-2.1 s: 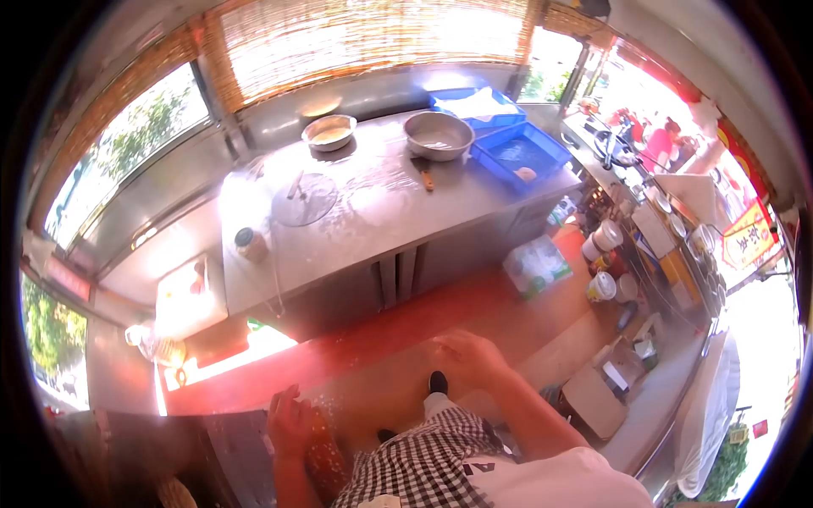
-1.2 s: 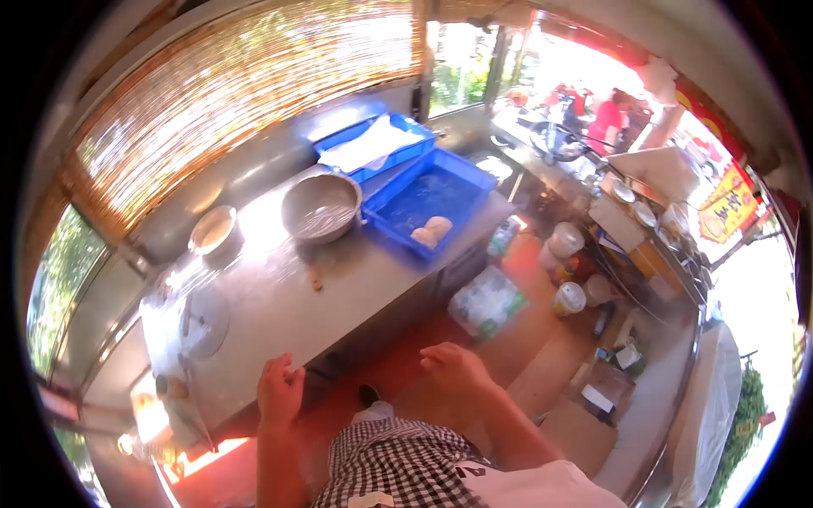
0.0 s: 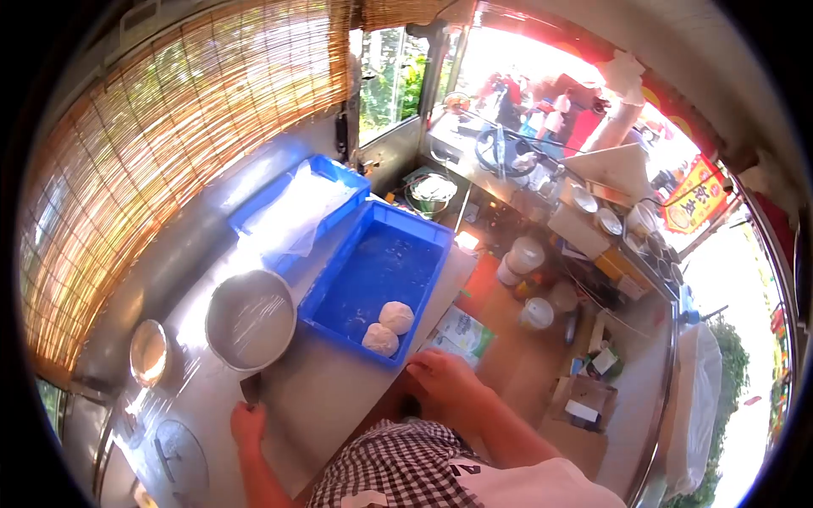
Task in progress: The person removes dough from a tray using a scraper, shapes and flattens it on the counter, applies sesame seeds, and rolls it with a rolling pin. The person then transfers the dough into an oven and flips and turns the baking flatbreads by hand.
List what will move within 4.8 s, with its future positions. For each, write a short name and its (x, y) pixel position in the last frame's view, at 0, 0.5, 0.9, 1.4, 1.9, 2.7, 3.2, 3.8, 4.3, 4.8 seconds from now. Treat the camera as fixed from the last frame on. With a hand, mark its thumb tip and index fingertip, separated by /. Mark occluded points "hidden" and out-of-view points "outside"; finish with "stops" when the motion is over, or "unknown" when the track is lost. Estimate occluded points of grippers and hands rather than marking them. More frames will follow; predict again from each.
metal scraper with wooden handle: (252, 399) (242, 351) (255, 332) (258, 325) (351, 303) (400, 299) (397, 301) (390, 304) stops
left hand: (256, 406)/(251, 411) (246, 369)/(239, 370) (256, 346)/(252, 343) (261, 338)/(264, 328) (359, 311)/(361, 306) (396, 339)/(389, 322) (391, 340)/(385, 329) stops
right hand: (413, 367)/(413, 361) (399, 338)/(398, 332) (398, 346)/(396, 339) (379, 357)/(379, 350) (390, 301)/(380, 293) (410, 282)/(408, 279) (406, 289)/(406, 283) (397, 294)/(397, 287) (394, 302)/(394, 294) (394, 303)/(393, 294)

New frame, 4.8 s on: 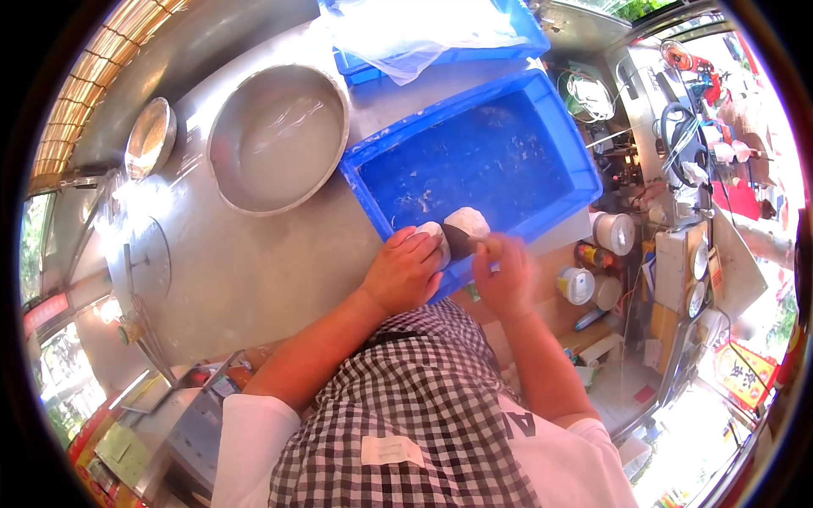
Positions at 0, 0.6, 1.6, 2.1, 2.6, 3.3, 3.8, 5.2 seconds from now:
metal scraper with wooden handle: (470, 244) hidden (530, 199) (514, 213) (503, 227) (417, 178) (335, 146) (314, 114)
piece of white dough: (466, 226) (466, 226) (466, 226) (466, 226) (462, 237) (351, 195) (278, 147) (262, 163)
left hand: (437, 275)/(442, 255) (437, 273)/(444, 252) (465, 272)/(460, 243) (471, 272)/(461, 239) (466, 273)/(455, 233) (325, 181)/(336, 165) (277, 157)/(271, 126) (259, 167)/(260, 148)
right hand: (479, 248)/(487, 237) (526, 253)/(515, 236) (559, 183)/(555, 176) (546, 204)/(544, 198) (534, 216)/(530, 211) (490, 182)/(502, 158) (383, 137)/(392, 128) (349, 91)/(355, 93)

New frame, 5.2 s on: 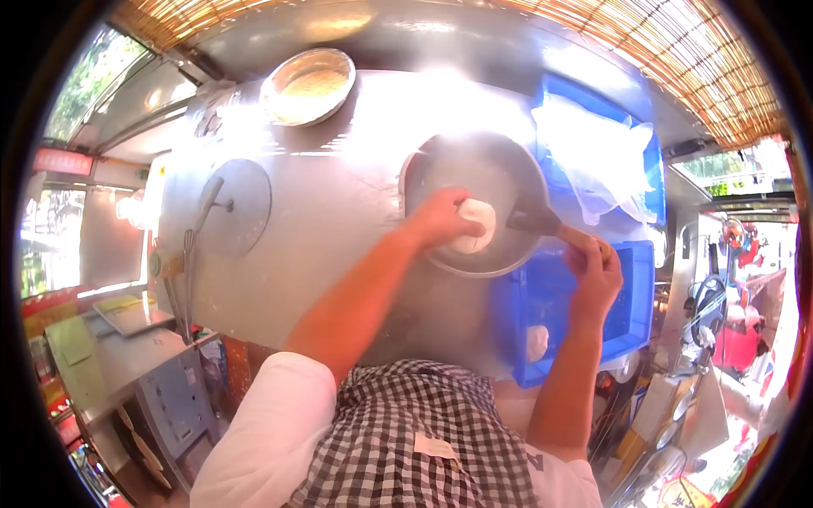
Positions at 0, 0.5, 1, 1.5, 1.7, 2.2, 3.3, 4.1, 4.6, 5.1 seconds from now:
metal scraper with wooden handle: (553, 227) (509, 228) (453, 250) (393, 247) (389, 230) stops
piece of white dough: (473, 225) (313, 256) (311, 266) (311, 267) (309, 269) (303, 267) (308, 262) stops
metal bowl of sesame seeds: (309, 88) (309, 88) (309, 88) (309, 88) (309, 88) (309, 88) (309, 88) (292, 99) (296, 113) (297, 126)
left hand: (481, 233)/(477, 210) (326, 257)/(304, 230) (336, 266)/(314, 233) (335, 279)/(319, 241) (311, 268)/(296, 232) (259, 271)/(247, 246) stops
right hand: (594, 239)/(589, 236) (553, 246)/(549, 238) (494, 266)/(493, 256) (414, 274)/(417, 260) (401, 264)/(404, 256) (284, 270)/(291, 237) (289, 189)/(287, 198) (313, 115)/(318, 115) (324, 126)/(331, 133) (298, 104)/(301, 114)

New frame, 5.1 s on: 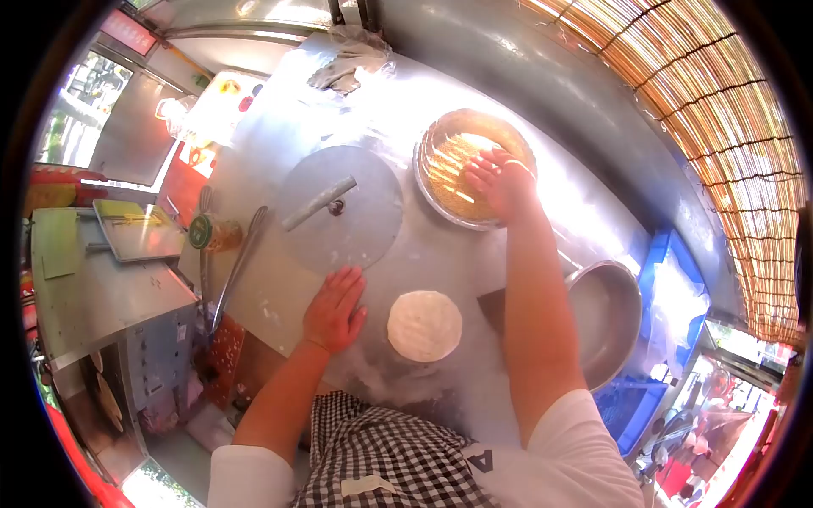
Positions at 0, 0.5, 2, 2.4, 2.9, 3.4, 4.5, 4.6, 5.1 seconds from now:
left hand: (361, 308)/(363, 280) (359, 308)/(361, 281) (443, 338)/(450, 299) (444, 377)/(466, 350) (452, 353)/(471, 317) (419, 364)/(429, 323) (407, 406)/(427, 373) (406, 391)/(417, 353) (372, 351)/(371, 313)
right hand: (495, 147)/(482, 153) (479, 262)/(456, 264) (513, 368)/(492, 361) (499, 373)/(482, 369) (500, 360)/(483, 355) (474, 320)/(458, 315) (458, 334)/(443, 325) (449, 322)/(435, 317) (400, 336)/(420, 300)

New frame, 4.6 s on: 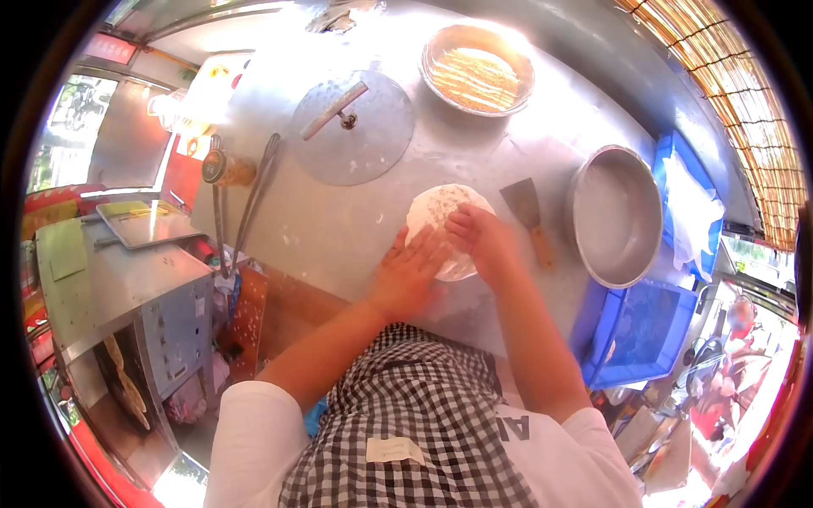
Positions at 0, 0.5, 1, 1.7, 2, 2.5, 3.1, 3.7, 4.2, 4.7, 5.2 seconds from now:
metal scraper with wooden handle: (530, 221) (530, 221) (530, 221) (530, 221) (530, 221) (526, 213) (553, 215) (552, 227) stops
round metal press with T-handle: (351, 126) (351, 126) (351, 126) (351, 126) (351, 126) (353, 126) (446, 227) (451, 235) (445, 236) stops
left hand: (441, 291)/(448, 242) (400, 245)/(395, 201) (323, 208)/(301, 175) (339, 198)/(320, 165) (322, 151)/(296, 123) (346, 115)/(335, 97) (445, 221)/(450, 202) (417, 198)/(421, 184) (449, 224)/(453, 188) (450, 217)/(451, 181) (445, 226)/(450, 185)
right hand: (475, 206)/(460, 207) (427, 228)/(443, 187) (429, 223)/(427, 211) (598, 222)/(603, 219) (548, 211)/(544, 208) (516, 240)/(525, 215) (529, 247)/(550, 222) (493, 248)/(505, 219) (461, 226)/(478, 195) (462, 218)/(479, 186) (470, 229)/(485, 193)

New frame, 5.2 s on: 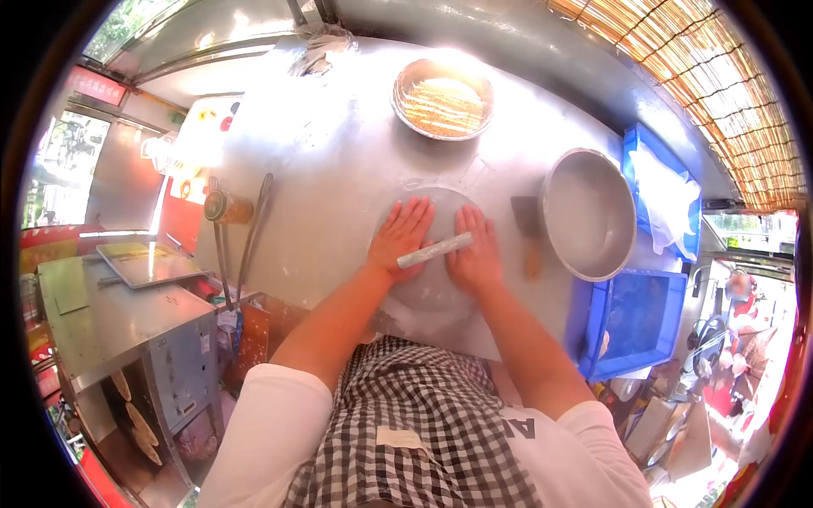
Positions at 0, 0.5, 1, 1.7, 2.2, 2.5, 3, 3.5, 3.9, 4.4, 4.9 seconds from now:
piece of white dough: (441, 249) (441, 249) (441, 249) (441, 249) (441, 249) (441, 249) (441, 249) (441, 249) (441, 249) (432, 246) (422, 246)
round metal press with T-handle: (431, 249) (431, 249) (430, 247) (431, 248) (431, 251) (430, 249) (428, 249) (401, 206) (334, 168) stops
left hand: (429, 244)/(429, 207) (440, 260)/(431, 208) (436, 249)/(424, 202) (436, 260)/(421, 211) (433, 264)/(424, 219) (431, 271)/(424, 226) (444, 273)/(443, 237) (382, 187)/(376, 168) (327, 158)/(321, 146) (309, 180)/(295, 158) (410, 236)/(412, 229)
right hand: (451, 245)/(461, 211) (452, 242)/(461, 209) (446, 235)/(459, 207) (450, 240)/(459, 207) (453, 242)/(465, 208) (450, 243)/(462, 213) (472, 256)/(486, 231) (507, 261)/(515, 245) (480, 249)/(492, 243) (477, 245)/(482, 247) (450, 236)/(455, 244)

